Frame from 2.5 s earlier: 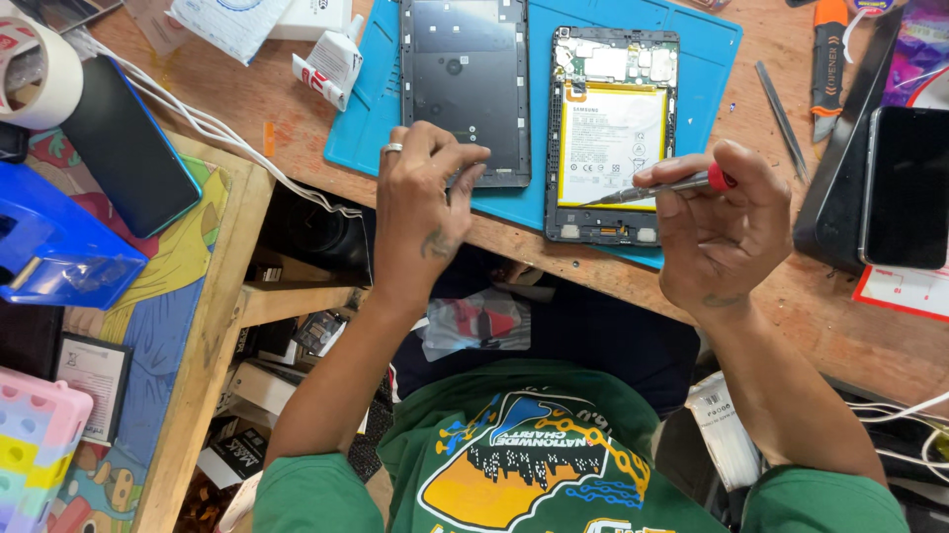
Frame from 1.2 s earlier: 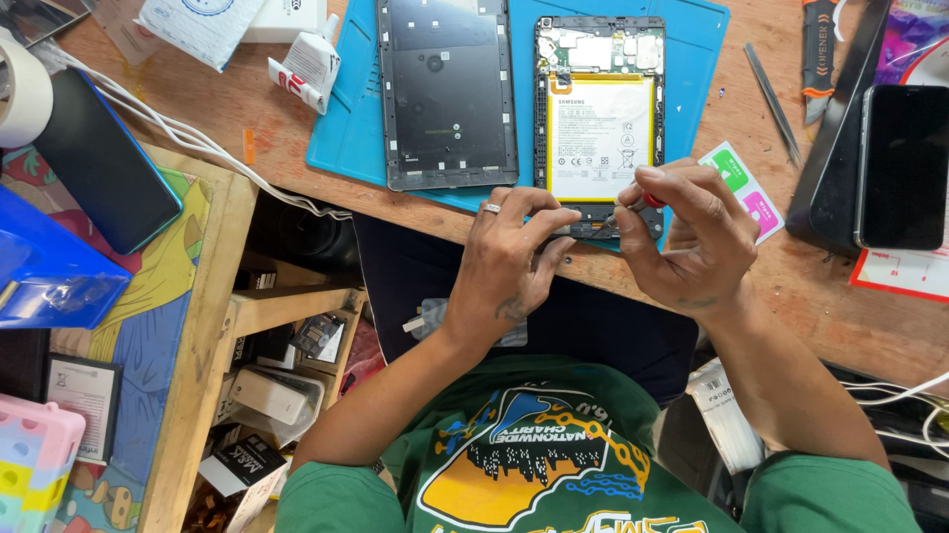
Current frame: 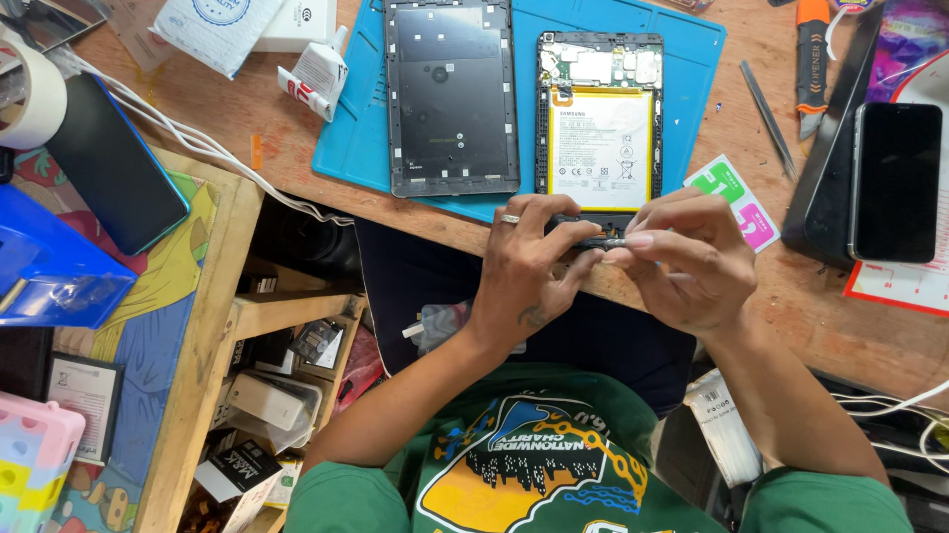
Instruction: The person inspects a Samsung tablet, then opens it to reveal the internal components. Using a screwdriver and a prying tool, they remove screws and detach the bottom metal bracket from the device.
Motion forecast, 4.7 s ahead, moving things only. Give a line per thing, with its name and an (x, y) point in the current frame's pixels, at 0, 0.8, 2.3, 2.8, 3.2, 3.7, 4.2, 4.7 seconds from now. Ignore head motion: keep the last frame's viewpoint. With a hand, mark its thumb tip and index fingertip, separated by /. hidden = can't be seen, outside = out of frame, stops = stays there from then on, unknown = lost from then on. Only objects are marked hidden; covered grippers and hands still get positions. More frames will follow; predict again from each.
red-capped precision screwdriver: (626, 240) (627, 237) (652, 218) (667, 223) (673, 222) (680, 220) (679, 224) (691, 219)
left hand: (597, 258)/(594, 232) (597, 260)/(593, 240) (598, 254)/(595, 234) (598, 253)/(596, 244) (593, 249)/(592, 241) (582, 251)/(592, 236) (587, 248)/(594, 237) (496, 160)/(486, 160)
right hand: (604, 251)/(626, 229) (624, 230)/(646, 201) (654, 222)/(701, 175) (668, 228)/(713, 185) (674, 227)/(723, 185) (673, 227)/(721, 184) (673, 228)/(723, 188) (686, 226)/(739, 183)

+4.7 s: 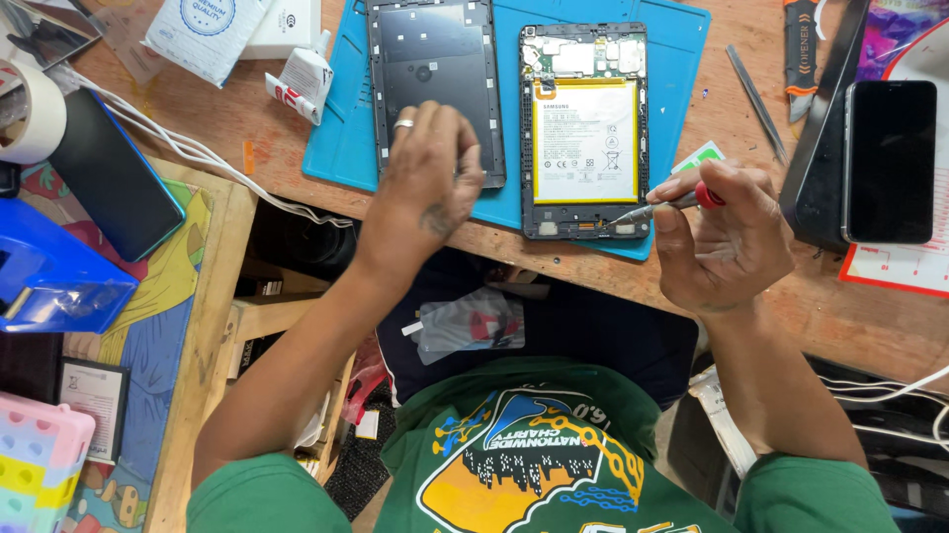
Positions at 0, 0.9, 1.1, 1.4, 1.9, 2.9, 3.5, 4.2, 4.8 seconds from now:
red-capped precision screwdriver: (667, 204) (703, 199) (701, 201) (696, 201) (692, 204) (694, 199) (686, 199) (680, 207) (720, 184)
left hand: (473, 154)/(463, 153) (578, 244)/(566, 205) (580, 247)/(568, 207) (576, 245)/(564, 215) (565, 235)/(562, 217) (591, 220)/(597, 212) (589, 219)/(591, 209) (625, 242)/(612, 218) (529, 187)/(526, 177)
right hand: (663, 212)/(711, 165) (704, 199)/(754, 153) (697, 203)/(744, 158) (691, 202)/(735, 158) (702, 204)/(725, 163) (706, 198)/(736, 151) (678, 201)/(720, 152) (698, 203)/(756, 160) (739, 182)/(807, 153)

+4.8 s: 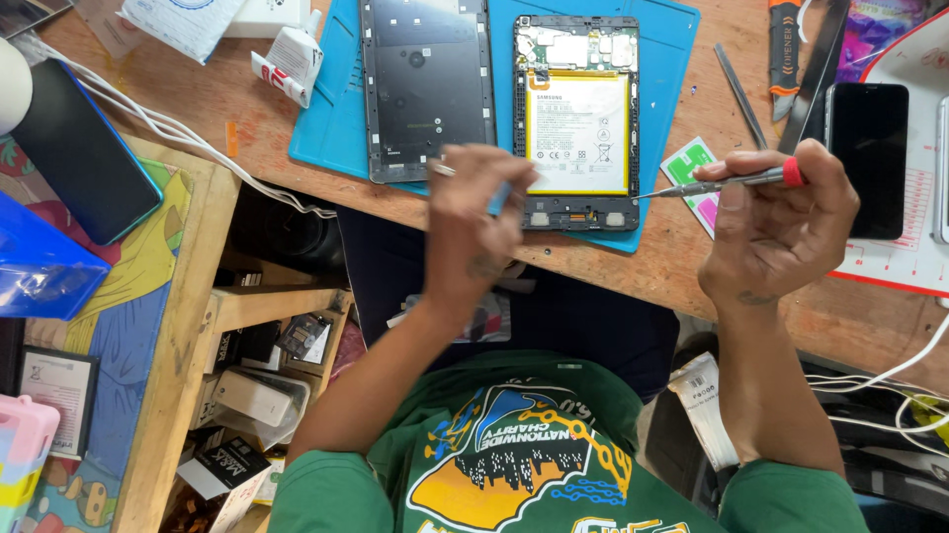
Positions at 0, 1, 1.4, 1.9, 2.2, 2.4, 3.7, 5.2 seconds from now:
red-capped precision screwdriver: (718, 184) (715, 187) (710, 188) (699, 191) (694, 191) (693, 191) (709, 179) (718, 187)
left hand: (530, 183)/(527, 173) (569, 212)/(575, 193) (558, 210)/(564, 195) (559, 210)/(563, 194) (557, 209)/(562, 194) (555, 210)/(561, 195) (561, 208)/(564, 195) (602, 222)/(599, 195)
right hand: (735, 182)/(803, 154) (704, 186)/(755, 150) (698, 185)/(743, 149) (672, 191)/(709, 150) (684, 194)/(722, 152) (675, 205)/(719, 156) (693, 179)/(756, 143) (727, 185)/(787, 152)

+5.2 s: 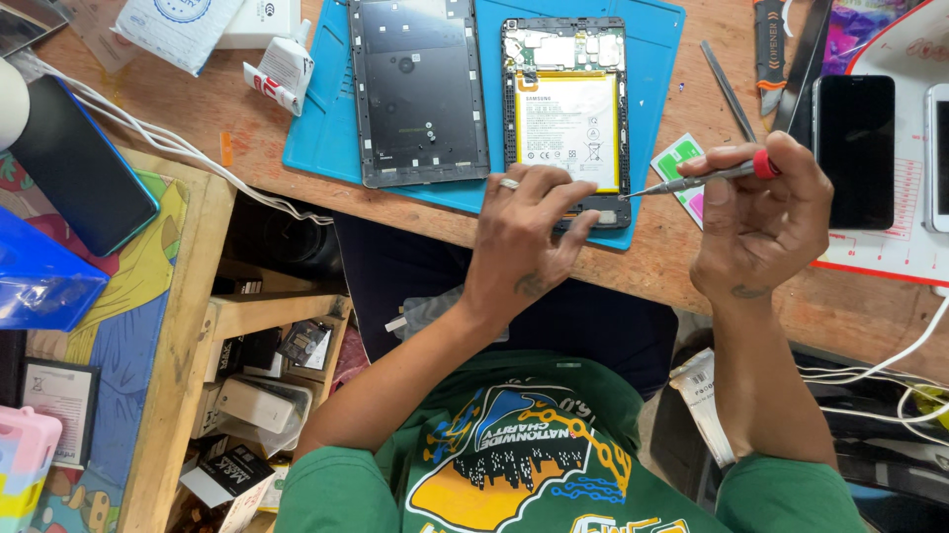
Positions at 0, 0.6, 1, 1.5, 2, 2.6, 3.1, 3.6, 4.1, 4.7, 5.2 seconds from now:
red-capped precision screwdriver: (700, 179) (743, 167) (694, 154) (683, 170) stops
left hand: (592, 218)/(588, 191) (493, 150)/(492, 139) (433, 131)/(422, 88) (548, 235)/(506, 169) (541, 234)/(514, 186) (542, 233)/(512, 185) (540, 236)/(514, 185) (539, 236)/(514, 182) (539, 233)/(509, 178) stops
right hand: (716, 178)/(774, 144) (741, 167)/(810, 127) (679, 166)/(695, 113) (631, 235)/(644, 188) (622, 246)/(630, 199) (611, 245)/(617, 198) (607, 245)/(615, 205) (571, 238)/(571, 196) (569, 239)/(572, 195) (564, 238)/(573, 195) (563, 235)/(573, 195)

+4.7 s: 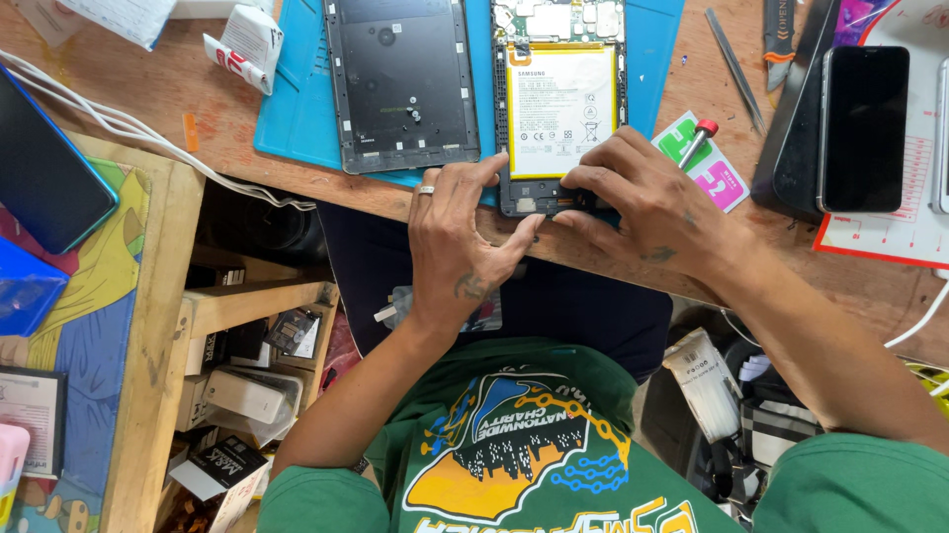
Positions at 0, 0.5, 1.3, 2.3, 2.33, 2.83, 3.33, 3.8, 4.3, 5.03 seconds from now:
red-capped precision screwdriver: (691, 151) (691, 151) (691, 151) (691, 151) (691, 151) (684, 189) (691, 183) stops
orange and black prying tool: (778, 28) (778, 28) (778, 28) (778, 28) (778, 28) (778, 28) (778, 28) outside (765, 14) (734, 67)
left hand: (535, 220)/(506, 159) (536, 217)/(502, 158) (511, 222)/(496, 164) (500, 212)/(490, 156) (501, 212)/(493, 157) (536, 224)/(513, 151) (538, 226)/(512, 155) (543, 226)/(508, 160) (546, 216)/(512, 150) (559, 203)/(549, 186)
right hand: (561, 224)/(570, 178) (560, 221)/(571, 179) (563, 217)/(560, 186) (562, 231)/(568, 182) (568, 222)/(574, 180) (660, 180)/(664, 160) (769, 96)/(780, 72) (754, 58)/(791, 37) (814, 3)/(828, 3) (700, 132)/(702, 90)

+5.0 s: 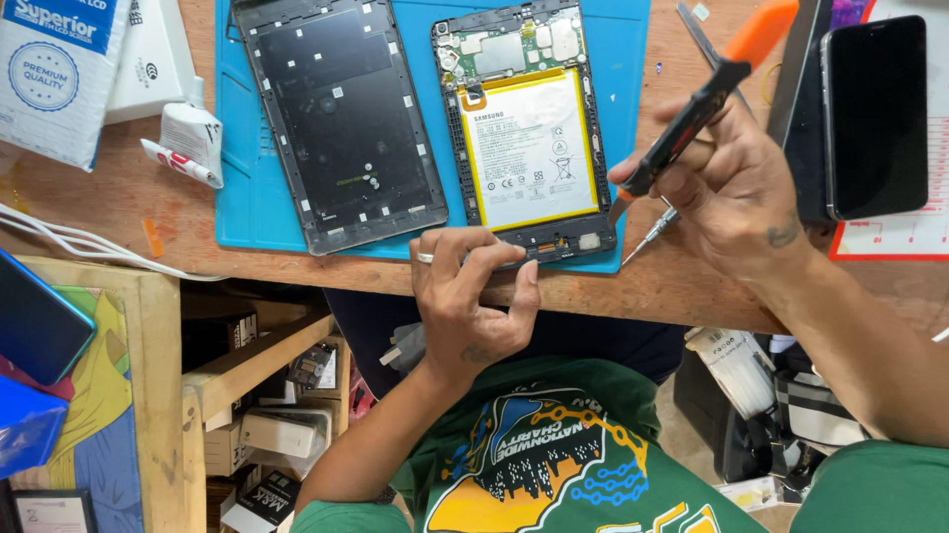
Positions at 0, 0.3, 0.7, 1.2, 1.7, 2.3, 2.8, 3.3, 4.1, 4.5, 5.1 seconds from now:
orange and black prying tool: (700, 107) (699, 123) (666, 177) (621, 186) (561, 135) (518, 130) (568, 159) (524, 136) (516, 122) (658, 115) (673, 120)
left hand: (530, 266)/(515, 256) (511, 266)/(504, 263) (487, 260)/(489, 242) (520, 271)/(492, 235) (528, 282)/(498, 243) (526, 279)/(502, 234) (526, 275)/(506, 248) (535, 282)/(502, 240) (535, 281)/(501, 243) (529, 279)/(501, 253) (600, 285)/(593, 223)
right hand: (673, 174)/(670, 121) (651, 202)/(638, 130) (592, 226)/(581, 198) (574, 232)/(570, 208) (549, 216)/(539, 162) (531, 202)/(542, 154) (568, 229)/(586, 178) (537, 202)/(537, 140) (533, 190)/(517, 132) (631, 190)/(638, 139) (640, 184)/(642, 136)

